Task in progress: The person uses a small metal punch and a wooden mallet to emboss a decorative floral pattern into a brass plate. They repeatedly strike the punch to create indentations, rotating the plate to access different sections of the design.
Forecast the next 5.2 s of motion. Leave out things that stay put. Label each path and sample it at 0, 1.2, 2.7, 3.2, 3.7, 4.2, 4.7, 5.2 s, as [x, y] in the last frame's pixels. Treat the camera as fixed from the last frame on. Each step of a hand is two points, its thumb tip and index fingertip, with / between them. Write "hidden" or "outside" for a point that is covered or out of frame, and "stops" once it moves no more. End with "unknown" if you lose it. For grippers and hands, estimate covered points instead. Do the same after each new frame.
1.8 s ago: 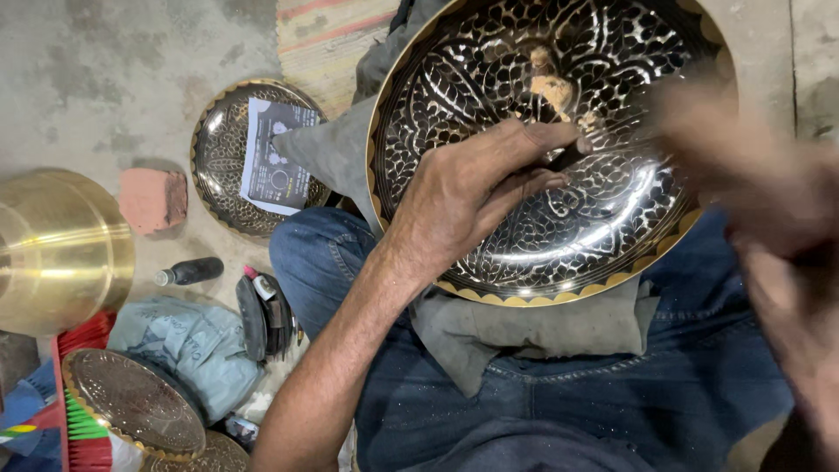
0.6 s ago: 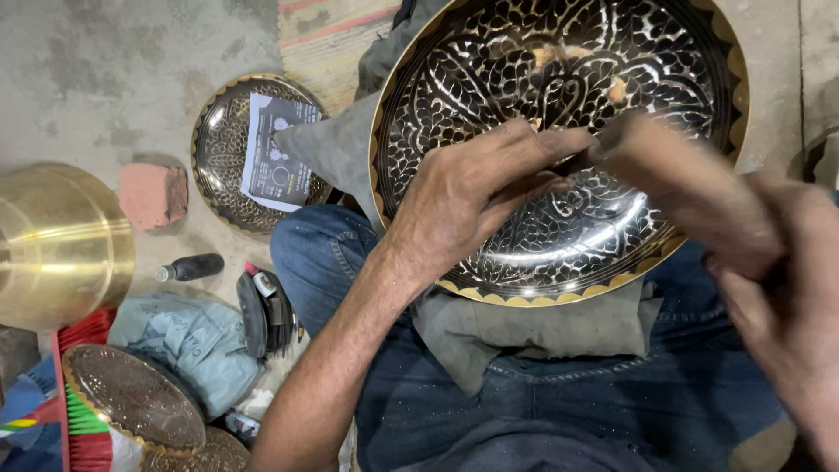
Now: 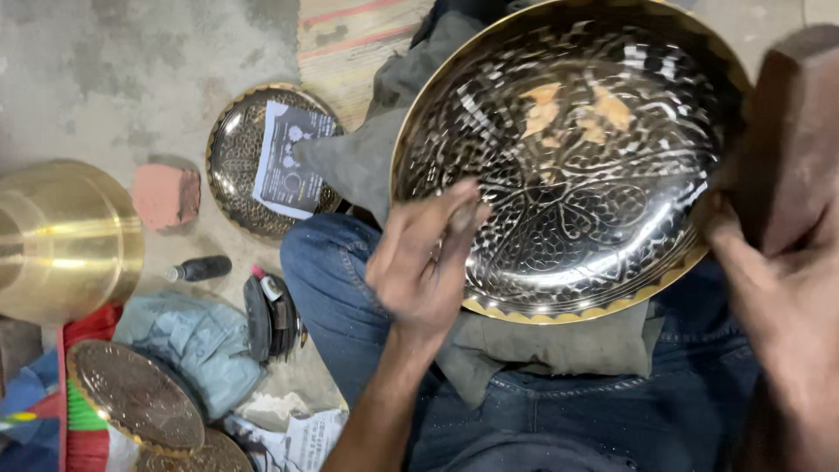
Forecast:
wooden block mallet: [791, 144] [603, 134] [604, 123] [614, 121] [616, 130] [634, 97] [619, 137] [631, 144]
small metal punch: [459, 226] [485, 211] [482, 211] [482, 209] [484, 211] [500, 177] [497, 192] [497, 193]
left hand: [472, 203]/[458, 181] [501, 189]/[484, 155] [508, 188]/[490, 160] [506, 190]/[488, 152] [506, 191]/[491, 152] [508, 191]/[494, 150] [512, 192]/[500, 150] [514, 191]/[502, 150]
right hand: [711, 219]/[762, 188] [691, 156]/[685, 76] [693, 127]/[684, 62] [701, 121]/[695, 78] [700, 144]/[708, 91] [689, 158]/[689, 94] [701, 168]/[705, 106] [696, 172]/[704, 124]

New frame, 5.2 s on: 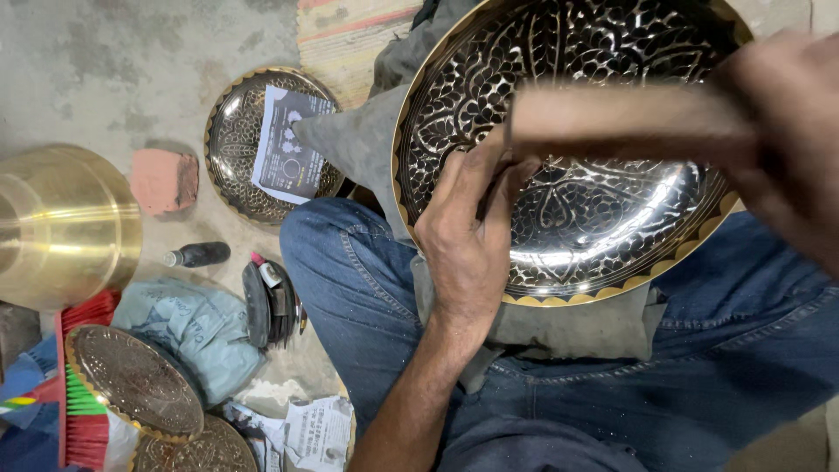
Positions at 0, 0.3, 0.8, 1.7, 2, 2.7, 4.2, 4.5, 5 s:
wooden block mallet: [634, 123] [671, 73] [678, 70] [670, 102] [692, 80] [641, 123] [640, 166] [646, 152] [683, 134]
small metal punch: [498, 170] [514, 152] [517, 149] [518, 152] [519, 152] [520, 154] [517, 166] [523, 163] [537, 156]
left hand: [515, 169]/[504, 125] [519, 175]/[505, 130] [519, 173]/[507, 128] [521, 173]/[510, 130] [521, 175]/[511, 131] [519, 177]/[510, 131] [534, 180]/[533, 136] stops
right hand: [699, 151]/[709, 100] [704, 157]/[719, 128] [708, 155]/[710, 123] [695, 165]/[697, 123] [685, 171]/[691, 121] [699, 175]/[704, 95] [690, 211]/[700, 154] [701, 198]/[725, 133] [721, 192]/[724, 149]

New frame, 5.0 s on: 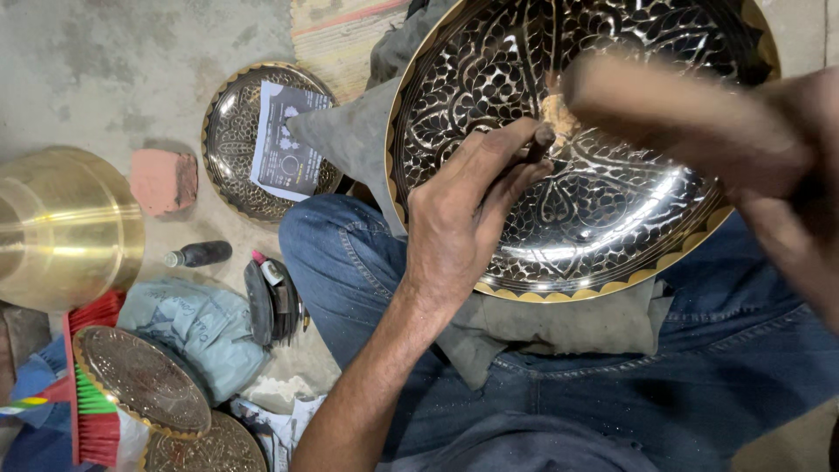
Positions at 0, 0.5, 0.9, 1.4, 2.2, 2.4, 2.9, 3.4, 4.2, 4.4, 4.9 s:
wooden block mallet: [688, 121] [730, 83] [665, 141] [734, 83] [659, 147] [665, 146] [679, 145] [661, 156] [711, 132] [703, 145] [724, 132]
small metal punch: [536, 147] [537, 145] [527, 152] [542, 143] [534, 154] [544, 146] [541, 151] [537, 155] [547, 155] [548, 156] [510, 157]
left hand: [536, 170]/[533, 125] [536, 169]/[532, 128] [538, 170]/[534, 126] [535, 169]/[535, 120] [537, 173]/[537, 122] [538, 172]/[537, 127] [532, 172]/[535, 122] [535, 176]/[536, 129] [534, 181]/[539, 131] [532, 181]/[537, 133] [518, 187]/[512, 148]
right hand: [728, 179]/[731, 135] [725, 178]/[734, 129] [745, 159]/[736, 154] [759, 160]/[749, 167] [739, 160]/[744, 133] [727, 141]/[732, 137] [723, 172]/[731, 143] [720, 181]/[730, 143] [723, 211]/[720, 163] [730, 217]/[724, 166] [704, 193]/[699, 135]

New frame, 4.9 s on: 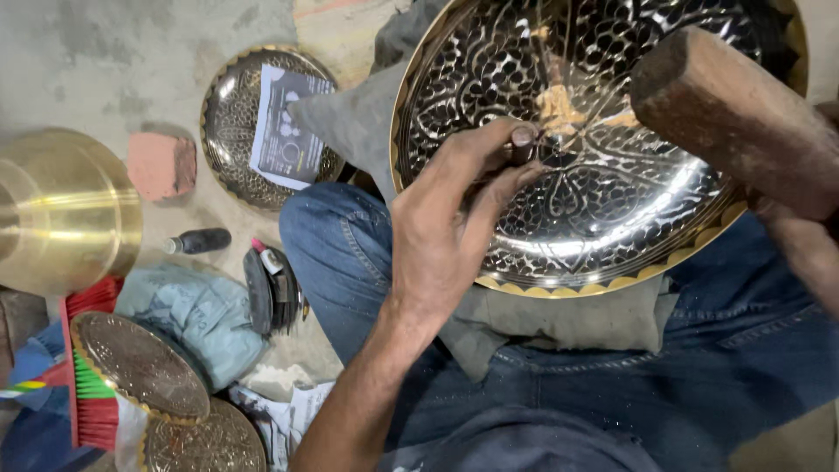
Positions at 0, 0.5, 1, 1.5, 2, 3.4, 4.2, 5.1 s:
wooden block mallet: [741, 125] [670, 156] [666, 147] [717, 130] [709, 123] [712, 120] [650, 153] [668, 150]
small metal punch: [519, 147] [530, 167] [520, 159] [531, 154] [530, 154] [533, 155] [519, 166] [525, 164]
right hand: [716, 187]/[714, 128] [734, 199]/[741, 136] [740, 188]/[745, 129] [736, 186]/[742, 136] [728, 189]/[736, 143] [737, 192]/[737, 155] [728, 191]/[727, 143] [724, 195]/[726, 158]

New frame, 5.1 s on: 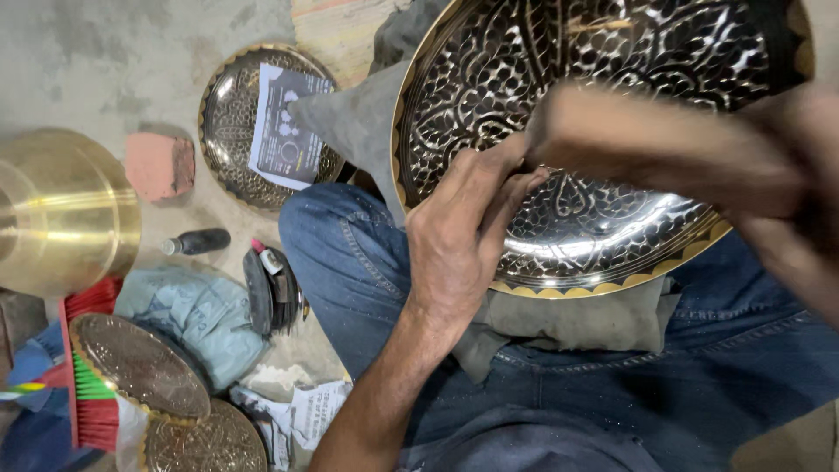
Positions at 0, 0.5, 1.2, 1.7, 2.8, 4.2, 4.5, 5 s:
wooden block mallet: [669, 149] [684, 127] [661, 159] [684, 142] [659, 157] [648, 126] [649, 153] [646, 161]
small metal punch: [526, 164] [531, 156] [520, 165] [533, 158] [527, 167] [522, 161] [512, 174] [515, 175]
right hand: [724, 194]/[726, 157] [728, 182]/[734, 157] [723, 181]/[727, 142] [721, 191]/[734, 150] [716, 189]/[726, 145] [721, 185]/[718, 133] [725, 181]/[725, 128] [718, 189]/[726, 145]

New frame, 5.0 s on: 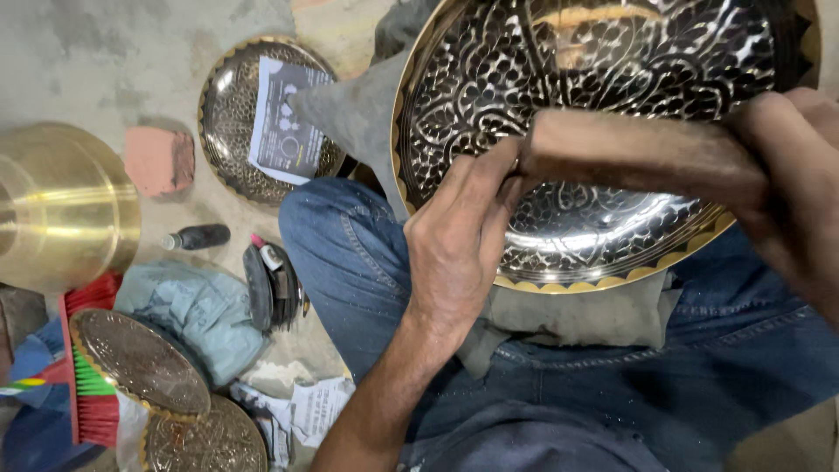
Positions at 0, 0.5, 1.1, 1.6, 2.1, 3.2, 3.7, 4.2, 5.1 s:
wooden block mallet: [649, 156] [663, 148] [653, 167] [668, 154] [652, 148] [679, 115] [675, 131] [672, 142] [694, 119]
small metal punch: [516, 169] [527, 161] [518, 175] [521, 162] [516, 158] [529, 140] stops
left hand: [521, 183]/[513, 142] [529, 185]/[516, 144] [520, 191]/[518, 146] [512, 185]/[513, 142] [519, 170]/[514, 126] [530, 167]/[518, 121] stops
right hand: [721, 184]/[730, 139] [719, 190]/[720, 146] [718, 201]/[729, 151] [723, 194]/[735, 140] [707, 179]/[719, 107] [711, 168]/[720, 114] [728, 178]/[736, 146] [729, 183]/[738, 150] [725, 179]/[727, 132]

